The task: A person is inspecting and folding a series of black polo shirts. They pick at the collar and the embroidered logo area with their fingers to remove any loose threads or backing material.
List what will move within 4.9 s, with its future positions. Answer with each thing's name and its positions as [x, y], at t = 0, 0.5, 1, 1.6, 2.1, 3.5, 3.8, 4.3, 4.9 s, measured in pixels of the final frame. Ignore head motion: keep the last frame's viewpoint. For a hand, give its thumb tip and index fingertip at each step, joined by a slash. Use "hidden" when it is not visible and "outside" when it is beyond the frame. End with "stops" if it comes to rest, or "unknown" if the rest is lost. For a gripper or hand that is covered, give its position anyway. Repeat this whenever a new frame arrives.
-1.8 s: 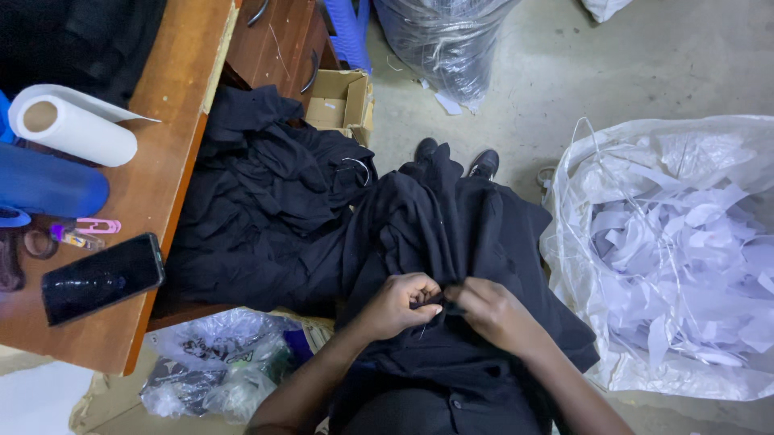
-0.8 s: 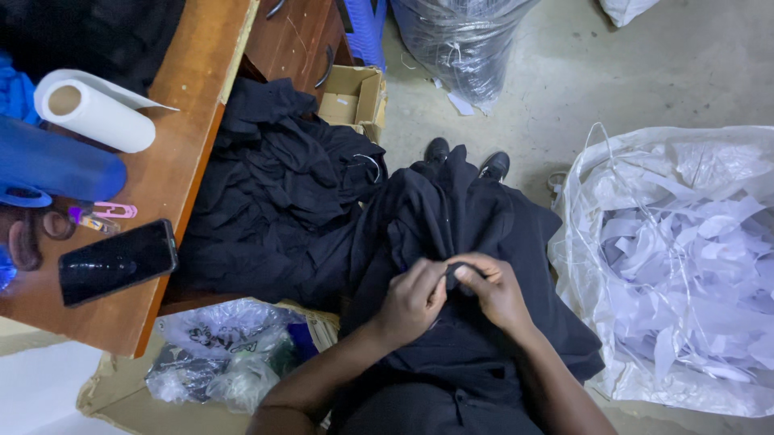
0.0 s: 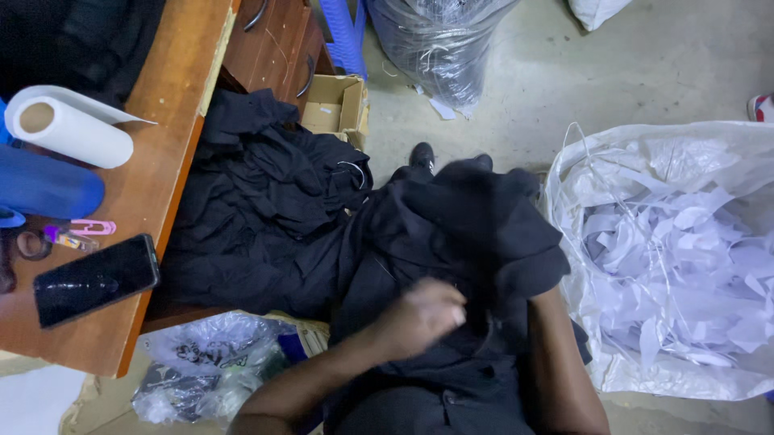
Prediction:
black polo shirt: [466, 242] [437, 256] [369, 254] [430, 144] [450, 249] [457, 247] stops
left hand: [459, 328]/[464, 321] [409, 312]/[427, 281] [276, 277]/[290, 276] [271, 145]/[278, 145] [393, 247]/[390, 236] [443, 238]/[437, 233] [442, 279]/[446, 283] [458, 268]/[460, 247] [444, 243]/[444, 252]
right hand: [495, 234]/[485, 229] [437, 294]/[430, 296] [410, 299]/[407, 270] [620, 66]/[622, 53] [531, 263]/[526, 277] [453, 282]/[448, 267] [453, 280]/[449, 270] [456, 262]/[458, 275] [461, 262]/[461, 276]

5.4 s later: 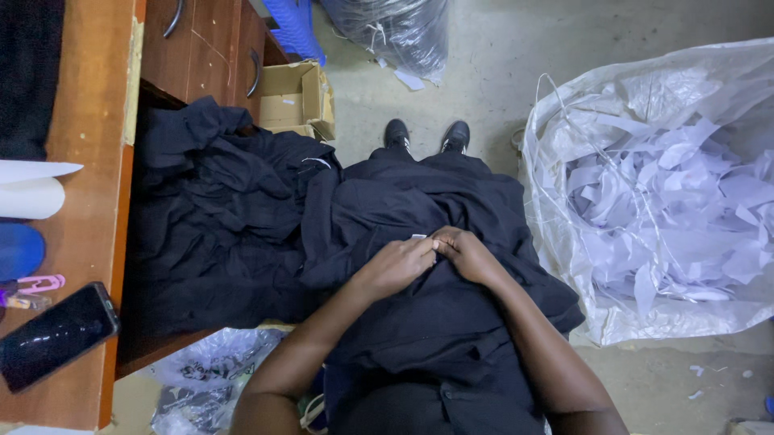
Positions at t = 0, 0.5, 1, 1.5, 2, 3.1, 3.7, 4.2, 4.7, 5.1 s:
black polo shirt: [421, 230] [424, 229] [417, 251] [421, 232] [412, 238] [343, 35] [312, 312] [372, 61] [370, 283] [351, 325]
left hand: [434, 270]/[435, 269] [445, 257]/[438, 266] [390, 266]/[390, 286] [451, 320]/[476, 256] [338, 278]/[339, 263] [100, 28]/[109, 16] [300, 210]/[305, 209] [135, 8]/outside [291, 323]/[295, 327] [363, 336]/[361, 332]
right hand: [431, 250]/[433, 261] [427, 258]/[427, 256] [424, 262]/[418, 248] [511, 248]/[508, 239] [507, 261]/[520, 271] outside [627, 187]/[606, 173] [766, 41]/[747, 30] [561, 327]/[546, 319] [507, 323]/[507, 317]

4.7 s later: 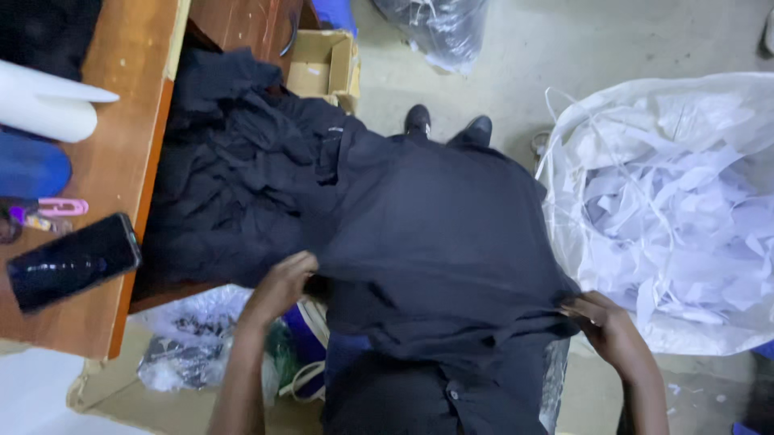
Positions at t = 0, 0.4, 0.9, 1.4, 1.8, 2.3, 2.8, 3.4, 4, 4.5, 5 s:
black polo shirt: [435, 236] [432, 246] [443, 249] [456, 249] [445, 236] [456, 296] stops
black polo shirt: hidden hidden hidden hidden hidden [258, 173] [260, 184] [319, 226] [453, 213] [448, 177] [447, 210]
left hand: [307, 283]/[311, 287] [378, 305]/[375, 302] [402, 335]/[414, 314] [488, 343]/[518, 328] [485, 375]/[527, 348] [361, 214]/[363, 205] [239, 156]/[243, 168] [434, 268]/[415, 285] [383, 199]/[370, 183] [383, 202]/[430, 167] [448, 235]/[439, 240]
right hand: [574, 322]/[560, 313] [523, 311]/[523, 306] [549, 322]/[552, 315] [513, 373]/[505, 362] [534, 333]/[542, 341] [517, 246]/[528, 213] [488, 242]/[500, 216] [408, 262]/[380, 208] [522, 256]/[536, 224] [508, 229]/[512, 190] [429, 294]/[428, 296]

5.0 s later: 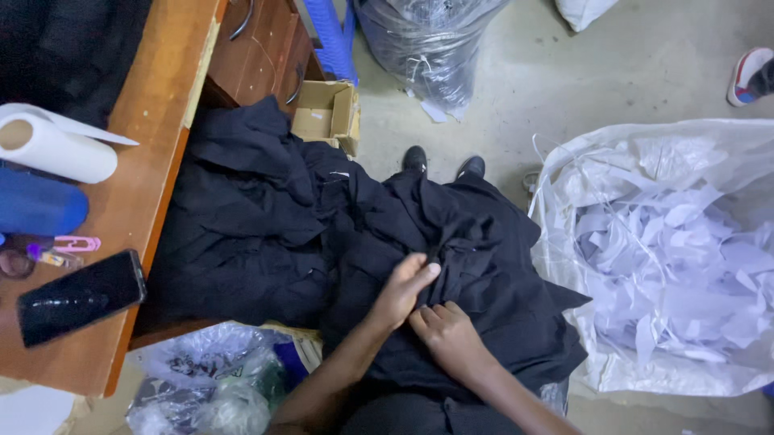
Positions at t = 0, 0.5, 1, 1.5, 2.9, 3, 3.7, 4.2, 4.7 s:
black polo shirt: [435, 248] [426, 232] [473, 150] [413, 229] [430, 219] [430, 216] [430, 217] [416, 217] [416, 218]
left hand: [437, 272]/[430, 277] [444, 318]/[463, 292] [377, 115]/[409, 76] [432, 287]/[405, 299] [432, 248]/[442, 237] [443, 270]/[454, 263] [439, 263]/[434, 271] [418, 258]/[418, 262] [404, 257]/[408, 263]
right hand: [421, 331]/[420, 332] [458, 224]/[449, 213] [545, 159]/[584, 127] [493, 337]/[492, 343] [521, 265]/[525, 246] [525, 264]/[532, 238] [460, 284]/[448, 270] [472, 285]/[463, 269] [475, 285]/[466, 279]

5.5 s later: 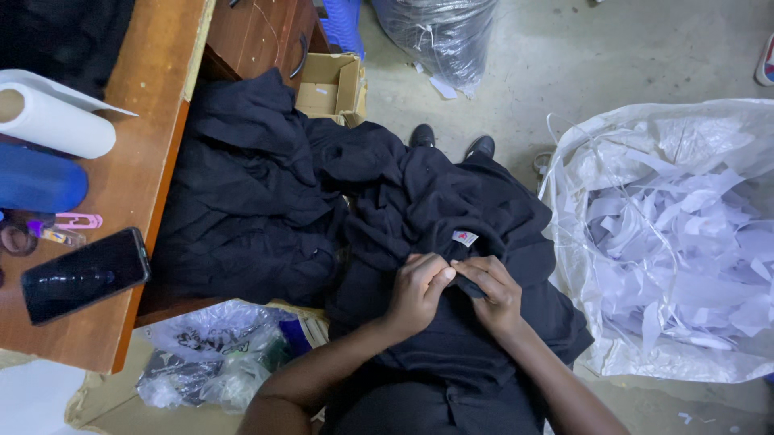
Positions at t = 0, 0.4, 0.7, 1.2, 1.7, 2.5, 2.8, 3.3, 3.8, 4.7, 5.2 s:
black polo shirt: [429, 217] [435, 216] [432, 217] [431, 222] [430, 230] [424, 237] [415, 240] [427, 242] [388, 256] [462, 172] outside
left hand: [453, 274]/[449, 290] [463, 295]/[452, 280] [452, 292]/[444, 293] [455, 282]/[448, 281] [446, 270]/[444, 284] [437, 327]/[440, 321] [464, 363]/[468, 353] [344, 276]/[358, 261] [209, 286]/[219, 270] [322, 150]/[329, 150] unknown
right hand: [460, 280]/[455, 272] [458, 288]/[454, 278] [454, 290]/[455, 282] [455, 278]/[459, 273] [446, 290]/[455, 277] [494, 316]/[487, 303] [448, 287]/[472, 305] [432, 338]/[419, 307] [452, 300]/[454, 282] [598, 162]/[595, 164] outside

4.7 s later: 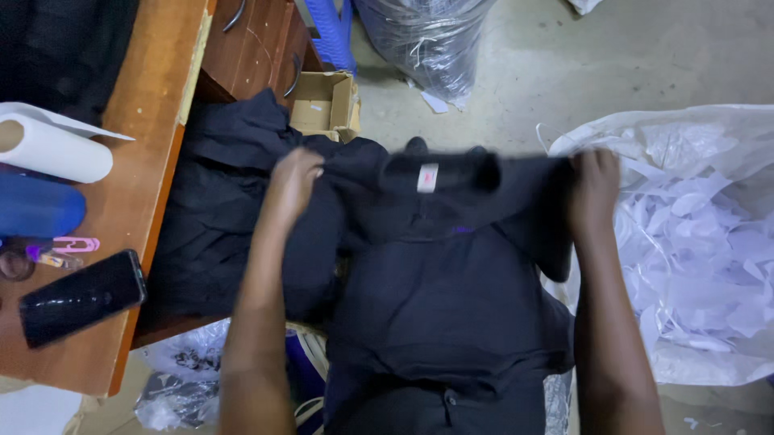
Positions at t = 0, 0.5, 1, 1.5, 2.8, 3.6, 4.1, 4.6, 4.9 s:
black polo shirt: [435, 199] [486, 13] [434, 249] [422, 313] [433, 238] [274, 311] [274, 311] [274, 311] hidden
black polo shirt: hidden hidden hidden hidden [253, 184] [246, 211] [370, 273] [400, 272] [454, 249]
right hand: [580, 175]/[578, 177] outside [593, 334]/[577, 331] [524, 339]/[527, 338] [551, 274]/[552, 279] [454, 251]/[451, 233] [404, 258]/[399, 249] [431, 270]/[428, 253] [483, 265]/[485, 250]

